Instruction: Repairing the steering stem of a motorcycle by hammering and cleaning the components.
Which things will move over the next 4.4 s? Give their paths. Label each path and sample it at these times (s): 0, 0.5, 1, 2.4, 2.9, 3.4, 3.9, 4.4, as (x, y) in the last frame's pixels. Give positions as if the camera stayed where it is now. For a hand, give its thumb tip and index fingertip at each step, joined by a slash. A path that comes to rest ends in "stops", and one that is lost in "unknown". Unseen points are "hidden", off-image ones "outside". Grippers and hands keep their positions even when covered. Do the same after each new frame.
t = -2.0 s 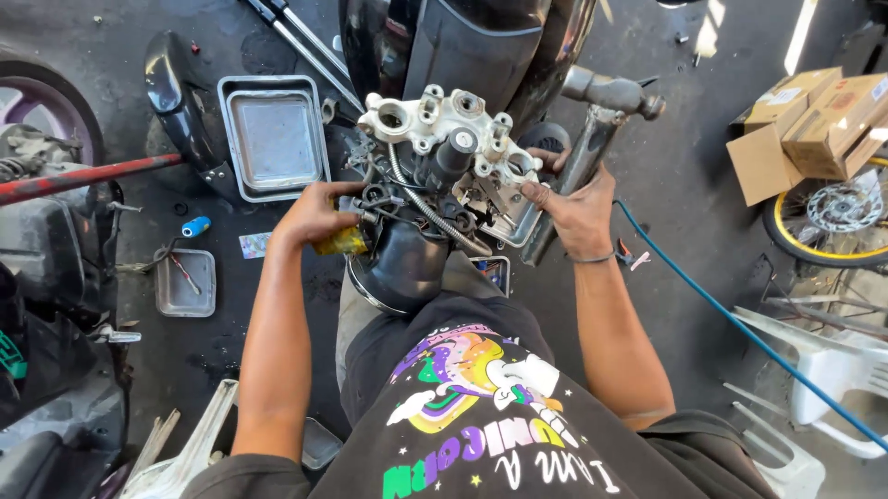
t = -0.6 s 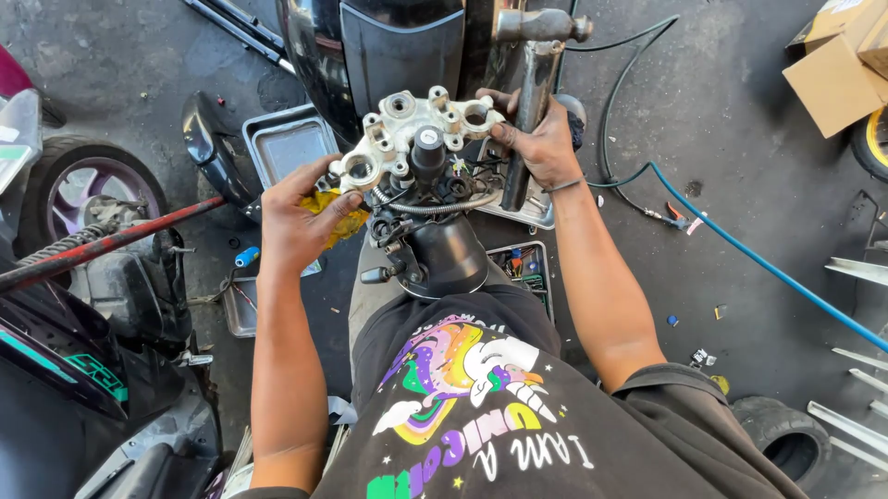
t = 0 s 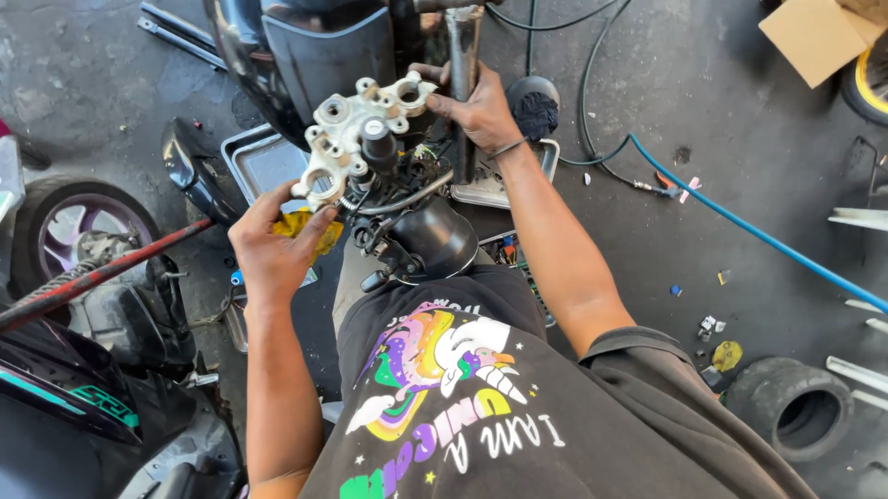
ball-peen hammer with metal handle: (463, 67) (464, 51) (460, 49) (508, 130) (478, 0) outside (262, 46) (275, 51)
yellow and green rag: (308, 229) (321, 239) (314, 223) (290, 112) (267, 112) (308, 132) stops
white triple clamp with ignition lock: (364, 132) (361, 129) (361, 127) (333, 113) (308, 85) (333, 96) (336, 93) (334, 87)
left hand: (332, 210)/(302, 185) (329, 208)/(302, 183) (331, 207)/(298, 186) (287, 133)/(284, 109) (298, 136)/(284, 114) (315, 124)/(301, 124) (322, 123)/(316, 155) (319, 125)/(319, 159)
right hand: (423, 98)/(444, 87) (422, 93)/(443, 77) (417, 91)/(442, 76) (468, 158)/(490, 154) (469, 48)/(478, 18) outside (300, 13)/(283, 1) (313, 2)/(302, 13)

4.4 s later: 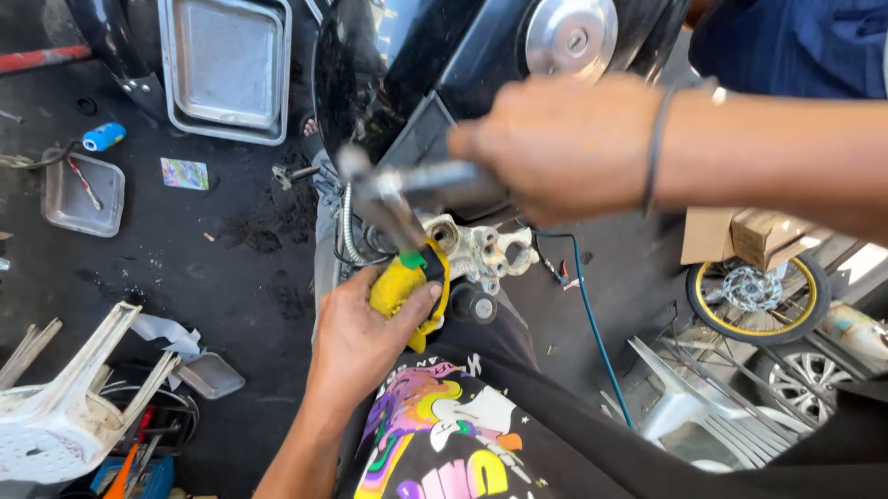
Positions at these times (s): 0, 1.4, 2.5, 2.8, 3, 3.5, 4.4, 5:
ball-peen hammer with metal handle: (437, 183) hidden (442, 128) (436, 210) (432, 11) hidden hidden (682, 113)
yellow and green rag: (412, 286) (411, 295) (416, 299) (409, 298) (415, 292) (413, 299) (411, 298) (368, 252)
white triple clamp with ignition lock: (469, 255) (467, 266) (473, 268) (469, 267) (471, 261) (473, 266) (469, 267) (450, 279)
left hand: (434, 293)/(406, 313) (435, 296)/(395, 328) (435, 297)/(406, 324) (434, 297)/(398, 328) (437, 304)/(406, 331) (437, 301)/(398, 333) (431, 298)/(400, 327) (366, 256)/(350, 226)

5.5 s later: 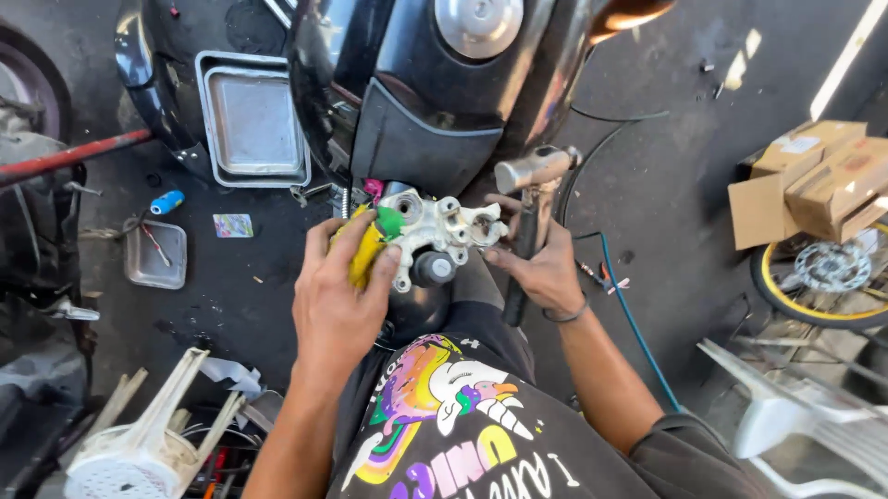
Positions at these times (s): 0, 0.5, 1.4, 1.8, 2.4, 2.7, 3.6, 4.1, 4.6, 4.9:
ball-peen hammer with metal handle: (531, 222) (530, 246) (516, 295) (514, 289) (547, 282) (547, 325) (487, 332) (461, 282) (469, 306) (469, 306)
yellow and green rag: (368, 244) (307, 233) (335, 212) (337, 217) (351, 228) (352, 237) hidden hidden (306, 293) (405, 273)
white triple clamp with ignition lock: (430, 236) (416, 248) (407, 245) (404, 245) (425, 254) (426, 255) hidden hidden (355, 158) (473, 255)
left hand: (385, 245)/(370, 215) (307, 221)/(299, 200) (313, 190)/(344, 189) (334, 187)/(351, 192) (367, 228)/(353, 228) (370, 233)/(345, 256) unknown
right hand: (484, 245)/(511, 240) (476, 265)/(505, 259) (454, 291)/(487, 294) (457, 285)/(487, 287) (510, 276)/(525, 270) (524, 322)/(532, 323) (473, 330)/(473, 334) (453, 279)/(447, 288) (470, 299)/(472, 306) (543, 271)/(539, 266)

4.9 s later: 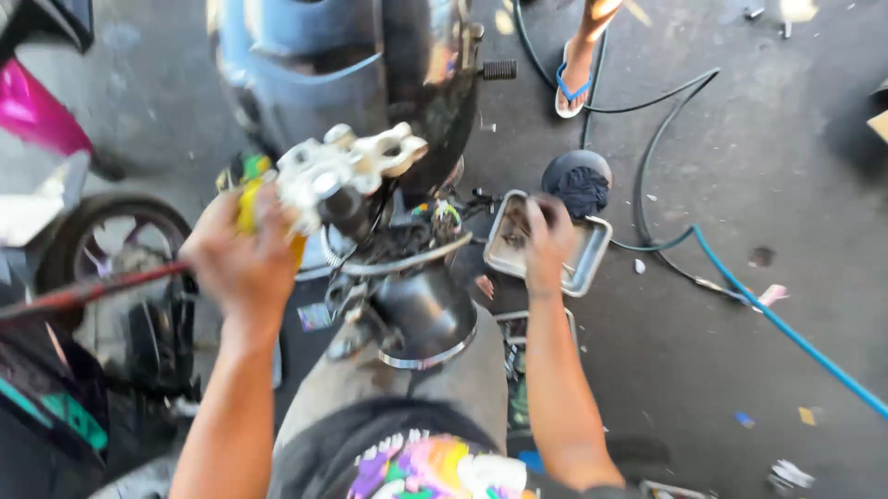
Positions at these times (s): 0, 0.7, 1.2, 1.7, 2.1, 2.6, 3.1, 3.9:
yellow and green rag: (258, 201) (204, 162) (200, 122) (234, 119) (250, 122) (246, 124) (245, 127) (277, 139)
white triple clamp with ignition lock: (340, 166) (295, 195) (263, 196) (286, 195) (291, 189) (285, 189) (279, 189) (315, 210)
left hand: (259, 188)/(262, 208) (175, 140)/(219, 163) (203, 114)/(203, 110) (231, 122)/(249, 117) (252, 122)/(263, 125) (249, 125)/(256, 129) (249, 121)/(251, 130) (272, 124)/(260, 155)
right hand: (530, 208)/(528, 207) (357, 147)/(381, 177) (311, 201)/(337, 205) (310, 191)/(354, 204) (295, 264)/(316, 258) (278, 251)/(290, 235) (275, 250)/(284, 238) (534, 355)/(534, 356)

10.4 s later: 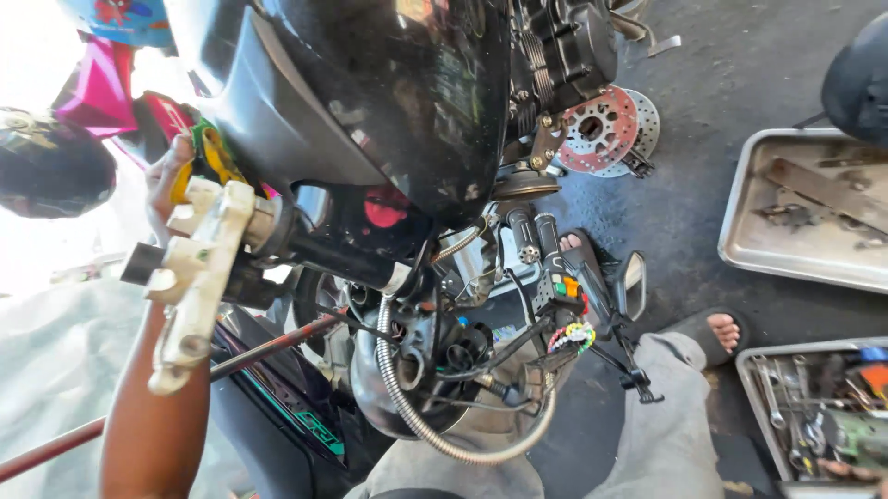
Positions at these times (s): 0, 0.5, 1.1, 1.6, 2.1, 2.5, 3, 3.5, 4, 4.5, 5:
ball-peen hammer with metal handle: hidden (707, 457) (319, 348) (286, 344) (316, 356) (347, 362) (300, 348) (286, 351) (347, 363) (288, 336) (282, 332)
yellow and green rag: (205, 159) (216, 158) (231, 161) (199, 155) (189, 251) (201, 289) (233, 260) (217, 268) (215, 265) (215, 269) (220, 251)
white triple clamp with ignition lock: (198, 270) (233, 262) (229, 260) (227, 263) (160, 298) (172, 330) (183, 330) (180, 337) (175, 338) (172, 342) (179, 329)
left hand: (178, 143)/(202, 168) (187, 140)/(198, 189) (214, 143)/(197, 187) (148, 131)/(173, 149) (191, 256)/(232, 237) (213, 330)/(206, 292) (231, 300)/(284, 227) (214, 308)/(249, 241) (212, 308)/(276, 221) (206, 307)/(279, 215) (205, 307)/(286, 210)

